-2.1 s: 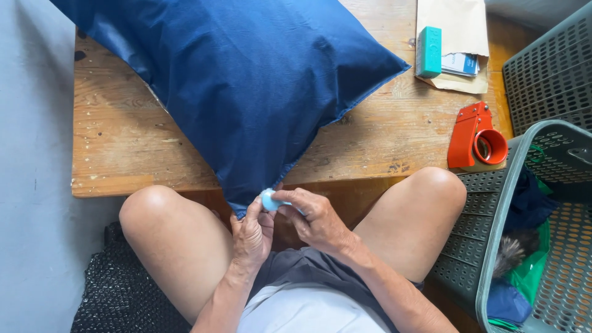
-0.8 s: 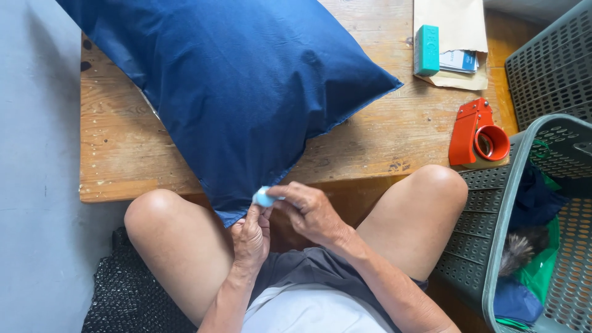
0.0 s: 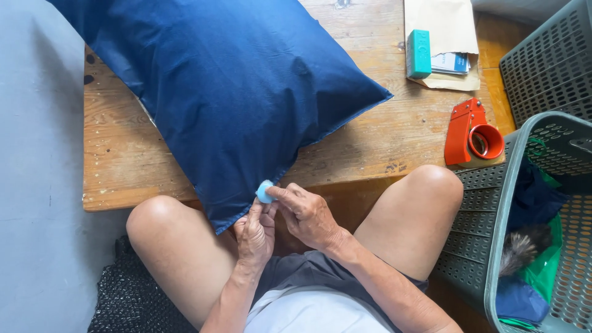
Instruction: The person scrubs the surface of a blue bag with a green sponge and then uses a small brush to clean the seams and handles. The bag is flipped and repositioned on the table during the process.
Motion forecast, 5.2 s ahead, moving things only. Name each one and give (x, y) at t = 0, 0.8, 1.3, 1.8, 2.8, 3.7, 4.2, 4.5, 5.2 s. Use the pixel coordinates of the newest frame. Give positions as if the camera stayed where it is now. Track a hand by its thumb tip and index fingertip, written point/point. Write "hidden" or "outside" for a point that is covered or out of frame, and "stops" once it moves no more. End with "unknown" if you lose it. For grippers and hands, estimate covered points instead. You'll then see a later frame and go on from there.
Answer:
small light blue brush: (268, 192) (274, 185) (281, 182) (289, 172) (326, 153) (327, 153) (306, 166) (336, 152) (344, 152)
left hand: (262, 197)/(267, 189) (265, 194)/(268, 189) (277, 179)/(284, 177) (276, 180)/(282, 177) (278, 178)/(287, 171) (280, 169)/(292, 163) (291, 165)/(305, 161) (284, 166)/(303, 164) (293, 161)/(311, 161)
right hand: (279, 202)/(265, 191) (280, 193)/(270, 182) (290, 192)/(280, 180) (296, 182)/(288, 169) (330, 161)/(327, 148) (331, 162)/(329, 148) (309, 178)/(305, 164) (338, 161)/(336, 147) (346, 159)/(344, 148)

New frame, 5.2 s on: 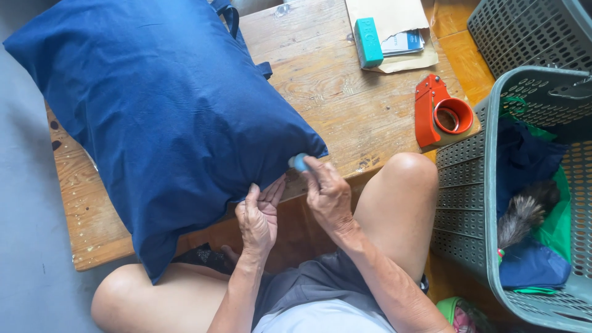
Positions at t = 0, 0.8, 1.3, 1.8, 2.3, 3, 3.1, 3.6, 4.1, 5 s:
large blue fabric bag with handles: (166, 111) (163, 117) (163, 116) (163, 112) (162, 108) (163, 109) (164, 110) (171, 108) (174, 108) (191, 97)
small light blue brush: (303, 164) (297, 178) (283, 185) (288, 182) (317, 167) (335, 161) (334, 161) (331, 163) (313, 108) (301, 170)
left hand: (256, 183)/(274, 179) (249, 190)/(267, 188) (264, 181)/(284, 178) (269, 182)/(286, 180) (291, 169)/(306, 174) (290, 172)/(303, 171) (290, 171)/(305, 169) (235, 254)/(245, 262) (169, 193)/(109, 180) (193, 190)/(180, 198)
right hand: (306, 170)/(302, 159) (298, 185)/(296, 172) (286, 195)/(284, 180) (290, 193)/(288, 177) (320, 176)/(320, 162) (338, 167)/(338, 155) (338, 171)/(338, 156) (318, 175)/(335, 153) (307, 117)/(314, 117) (300, 178)/(301, 173)

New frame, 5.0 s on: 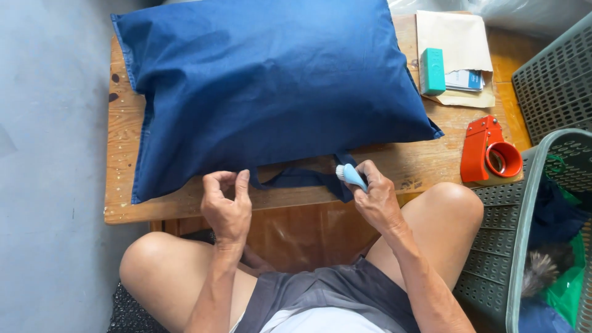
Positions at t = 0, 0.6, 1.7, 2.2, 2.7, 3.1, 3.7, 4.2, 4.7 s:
large blue fabric bag with handles: (268, 83) (271, 70) (282, 80) (277, 78) (279, 78) (281, 79) (280, 81) (284, 82) (283, 76)
small light blue brush: (351, 176) (367, 82) (285, 217) (268, 208) (297, 190) (286, 207) (285, 184) (329, 162) (323, 138)
left hand: (247, 171)/(232, 176) (202, 173)/(192, 184) (252, 194)/(252, 207) (253, 193)/(251, 203) (252, 198)/(252, 205) (253, 206)/(247, 209) (245, 201)/(250, 202) (266, 195)/(246, 186) (319, 148)/(315, 125)
right hand: (348, 184)/(351, 179) (372, 97)/(377, 79) (285, 222)/(285, 202) (269, 213)/(271, 198) (297, 196)/(300, 180) (287, 215)/(289, 198) (282, 190)/(285, 177) (328, 167)/(337, 163) (320, 137)/(330, 134)

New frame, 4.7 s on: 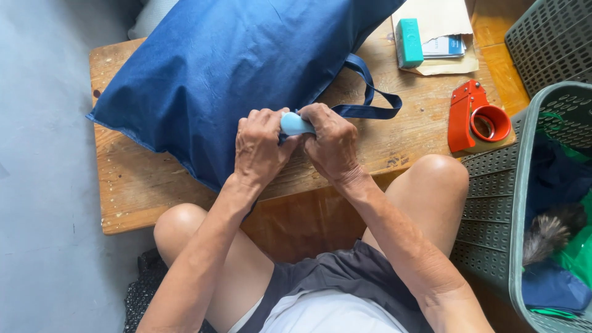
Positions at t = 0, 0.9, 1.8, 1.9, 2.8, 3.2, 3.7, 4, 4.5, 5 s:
large blue fabric bag with handles: (248, 67) (244, 53) (243, 54) (244, 54) (236, 52) (237, 50) (240, 56) (240, 57) (236, 57) (235, 59)
small light blue brush: (295, 124) (281, 172) (278, 167) (272, 155) (321, 128) (297, 101) (271, 144) (280, 96) (251, 124) (220, 183)
left hand: (296, 135)/(288, 112) (243, 80)/(257, 86) (264, 89)/(263, 75) (263, 84)/(261, 72) (245, 80)/(262, 75) (265, 90)/(263, 82) (257, 80)/(260, 80) (257, 77)/(260, 77) stops
right hand: (293, 123)/(301, 119) (275, 165)/(278, 154) (275, 168)/(278, 153) (258, 173)/(276, 143) (301, 111)/(297, 117) (275, 88)/(273, 106) (268, 152)/(289, 130) (286, 100)/(287, 91) (253, 130)/(252, 120) (228, 190)/(219, 180)

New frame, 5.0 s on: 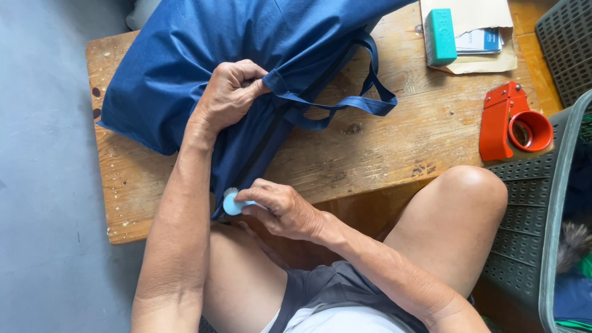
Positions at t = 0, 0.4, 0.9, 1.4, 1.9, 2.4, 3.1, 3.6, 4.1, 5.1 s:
large blue fabric bag with handles: (252, 61) (253, 58) (249, 58) (243, 59) (236, 64) (233, 67) (237, 65) (240, 58) (242, 58) (250, 59)
small light blue brush: (236, 202) (277, 127) (301, 103) (296, 103) (304, 106) (280, 117) (278, 113) (308, 83) (293, 100) (379, 85)
left hand: (278, 80)/(278, 84) (276, 79)/(275, 84) (271, 76)/(273, 86) (266, 79)/(270, 87) (266, 79)/(271, 87) (263, 78)/(270, 86) (263, 76)/(270, 87) (260, 75)/(264, 85) (260, 72)/(266, 83) (258, 77)/(266, 90)
right hand: (244, 209)/(236, 199) (277, 136)/(276, 123) (305, 108)/(308, 103) (302, 108)/(304, 104) (308, 112)/(312, 103) (285, 116)/(285, 113) (282, 120)/(284, 105) (313, 91)/(318, 78) (299, 110)/(301, 99) (380, 93)/(393, 78)

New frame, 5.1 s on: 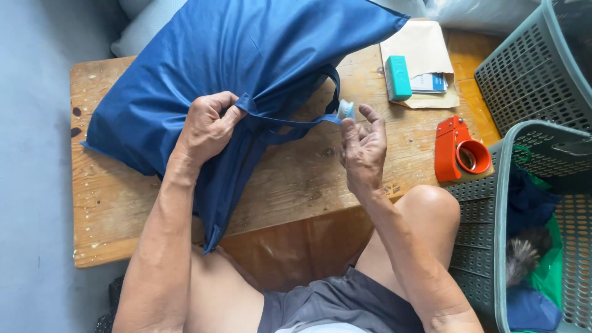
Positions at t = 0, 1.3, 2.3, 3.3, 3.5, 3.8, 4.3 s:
large blue fabric bag with handles: (236, 87) (242, 91) (241, 89) (249, 89) (248, 85) stops
small light blue brush: (347, 113) (322, 196) (352, 131) (317, 133) (313, 135) (320, 121) (283, 130)
left hand: (243, 103)/(250, 114) (221, 77)/(232, 81) (294, 101)/(249, 48) (328, 94)/(294, 67) (319, 71)/(303, 66) (320, 71)/(294, 64) (313, 67)/(285, 67)
right hand: (348, 120)/(358, 108) (308, 198)/(305, 194) (353, 139)/(344, 130) (319, 138)/(316, 130) (314, 140)/(312, 138) (324, 134)/(330, 116) (288, 139)/(287, 127)

